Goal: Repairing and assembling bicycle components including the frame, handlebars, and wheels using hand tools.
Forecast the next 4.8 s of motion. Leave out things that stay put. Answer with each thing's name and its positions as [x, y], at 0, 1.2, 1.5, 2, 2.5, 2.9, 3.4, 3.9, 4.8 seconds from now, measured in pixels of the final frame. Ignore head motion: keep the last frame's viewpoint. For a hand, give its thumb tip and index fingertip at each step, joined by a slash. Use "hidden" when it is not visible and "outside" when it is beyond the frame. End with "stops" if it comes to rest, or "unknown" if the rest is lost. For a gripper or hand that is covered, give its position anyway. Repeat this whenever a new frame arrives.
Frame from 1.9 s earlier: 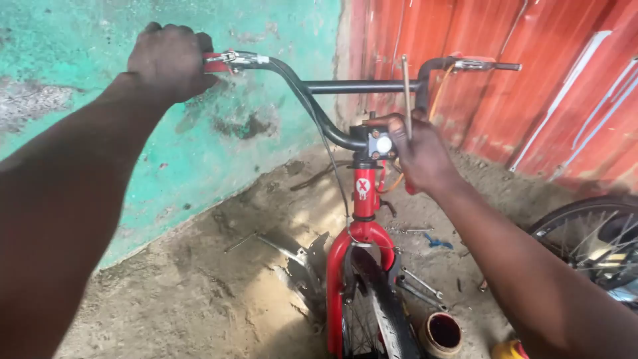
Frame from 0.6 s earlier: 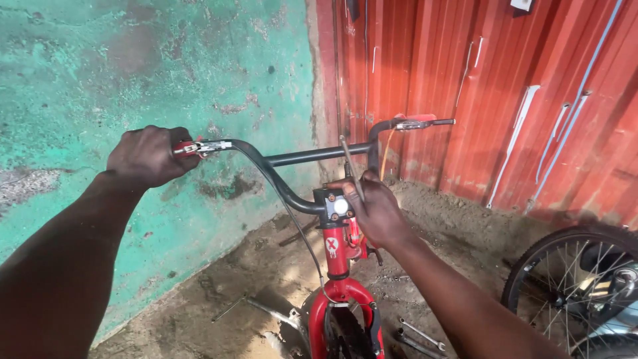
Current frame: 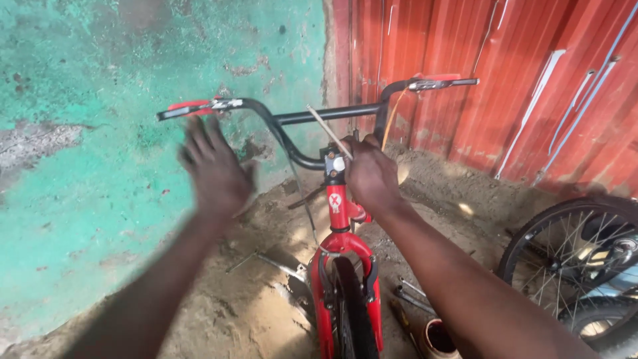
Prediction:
red BMX bicycle: [337, 211] [330, 222] [319, 221] [323, 220] [326, 220] [326, 219] [327, 220] [326, 220] [316, 223]
red-handled screwdriver: [341, 147] outside outside outside outside outside outside outside outside
left hand: [257, 168]/[212, 126] [316, 307]/[294, 264] [332, 297]/[308, 270] [334, 295]/[323, 292] [336, 301]/[327, 292] [327, 308]/[331, 289] [327, 308]/[330, 289] [327, 307]/[326, 287] [319, 308]/[320, 292]
right hand: [348, 153]/[344, 149] outside outside outside outside outside outside outside outside

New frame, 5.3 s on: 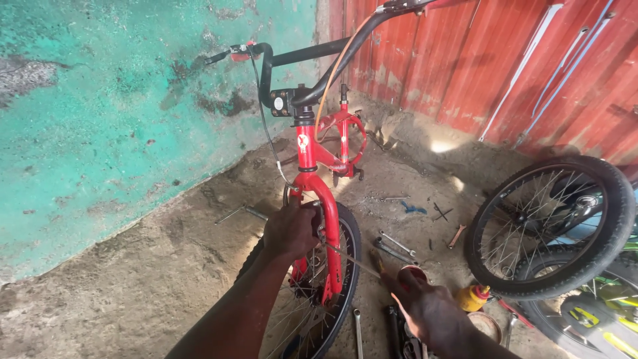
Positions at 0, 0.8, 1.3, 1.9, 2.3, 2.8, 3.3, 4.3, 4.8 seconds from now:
red BMX bicycle: [307, 163] [307, 162] [302, 164] [302, 162] [299, 166] [299, 164] [308, 158] [321, 157] [327, 158]
red-handled screwdriver: [380, 276] [385, 268] [375, 273] [381, 268] [381, 264] [388, 274] [428, 319] [483, 350] hidden
left hand: [311, 242]/[311, 228] [309, 238]/[311, 227] [307, 239]/[309, 229] [309, 240]/[309, 228] [309, 244]/[307, 232] [313, 238]/[308, 232] [316, 239]/[315, 228] [312, 234]/[301, 225] [341, 219]/[313, 204]
right hand: [410, 309]/[381, 267] [403, 282]/[385, 266] [401, 302]/[377, 271] [393, 292]/[379, 274] [399, 286]/[381, 266] [391, 288]/[377, 276] [437, 324]/[442, 332] [491, 228]/[486, 226] [383, 267]/[386, 241]

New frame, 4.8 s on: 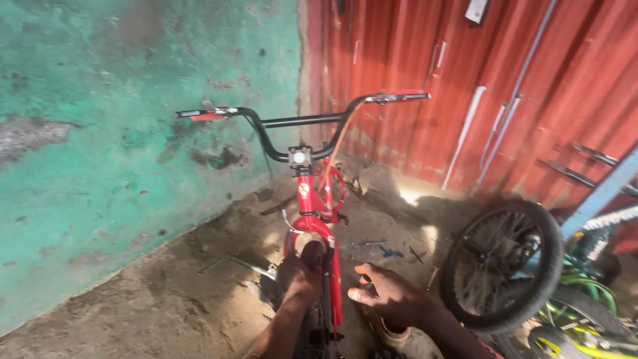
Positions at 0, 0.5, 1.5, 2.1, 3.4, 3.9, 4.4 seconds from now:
red BMX bicycle: [307, 204] [316, 209] [305, 202] [307, 209] [259, 199] [221, 194] [207, 192]
left hand: [320, 258]/[294, 246] [303, 296]/[313, 288] [298, 273]/[293, 231] [275, 280]/[285, 259] [214, 264]/[194, 253] [242, 247]/[206, 234] [296, 213]/[282, 186]
right hand: [356, 297]/[359, 275] [328, 294]/[335, 289] [373, 219]/[377, 213] [460, 122]/[481, 102] [344, 80]/[355, 67] [276, 75]/[289, 84] [348, 150]/[349, 127]

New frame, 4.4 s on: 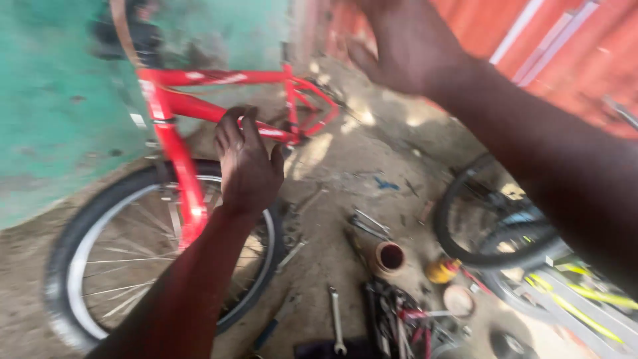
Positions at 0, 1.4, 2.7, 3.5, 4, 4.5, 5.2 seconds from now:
loose bicycle wheel with black tire: [493, 211] [502, 188] [391, 256] [376, 273] [353, 264] [377, 260] [276, 196]
left hand: [279, 150]/[255, 112] [387, 265]/[386, 255] outside [360, 292]/[362, 290] [354, 284]/[360, 290] [364, 242]/[357, 248] [300, 202]/[281, 199]
right hand: [353, 57]/[356, 17] [514, 173]/[520, 183] [418, 236]/[419, 241] outside/[429, 341] [423, 356]/[428, 340] [444, 286]/[443, 286] [566, 302]/[546, 279]

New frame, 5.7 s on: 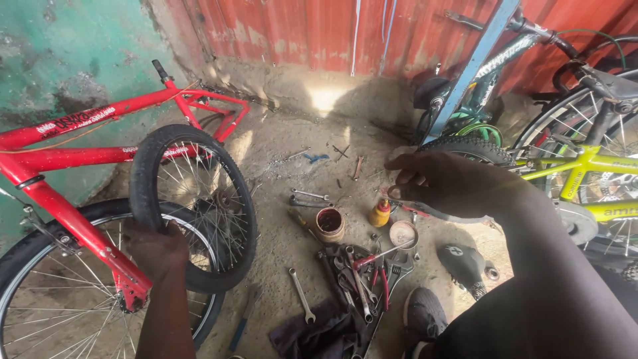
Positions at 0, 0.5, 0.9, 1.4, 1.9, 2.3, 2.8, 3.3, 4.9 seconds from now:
red-handled screwdriver: [378, 256] [378, 256] [378, 256] [414, 260] [398, 278] [409, 281] [397, 264] stops
loose bicycle wheel with black tire: [193, 207] [201, 202] [397, 153] stops
black bicycle saddle: [462, 266] [462, 266] [462, 266] [462, 266] [462, 266] [462, 266] [490, 240] [511, 251] [511, 251]
round shallow jar lid: [403, 234] [403, 234] [403, 234] [403, 234] [403, 234] [439, 244] [446, 275] stops
left hand: [167, 225]/[130, 219] [245, 207]/[240, 196] [366, 279]/[366, 266] [413, 274]/[403, 241] [395, 288]/[391, 271] [397, 285]/[389, 272] [427, 269]/[426, 268] [438, 278]/[438, 272] [442, 310]/[443, 306]
right hand: [404, 189]/[392, 169] [469, 187]/[447, 178] [439, 276]/[433, 263] [425, 266]/[415, 253] [415, 280]/[412, 275] [437, 251]/[446, 232] [475, 270]/[478, 256] [490, 271]/[492, 261] [490, 281]/[486, 276]

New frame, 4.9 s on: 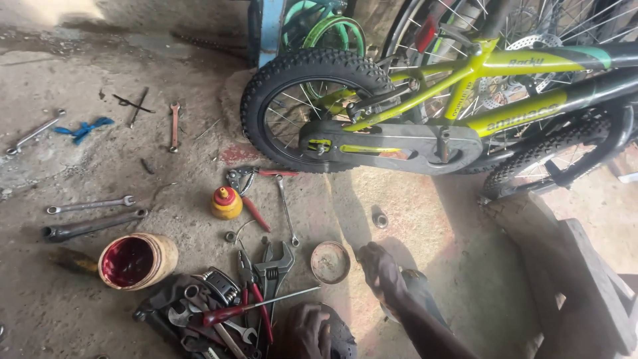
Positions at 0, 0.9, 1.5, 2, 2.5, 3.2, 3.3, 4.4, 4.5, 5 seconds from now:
left hand: [326, 331]/[326, 323] [326, 323]/[322, 300] [313, 342]/[310, 324] [313, 323]/[312, 311] [296, 321]/[293, 313] [294, 321]/[288, 310] [290, 319]/[284, 308] [289, 320]/[287, 310] [285, 317]/[284, 311] [265, 315]/[262, 305]
right hand: [373, 259]/[367, 253] [379, 292]/[378, 286] unknown

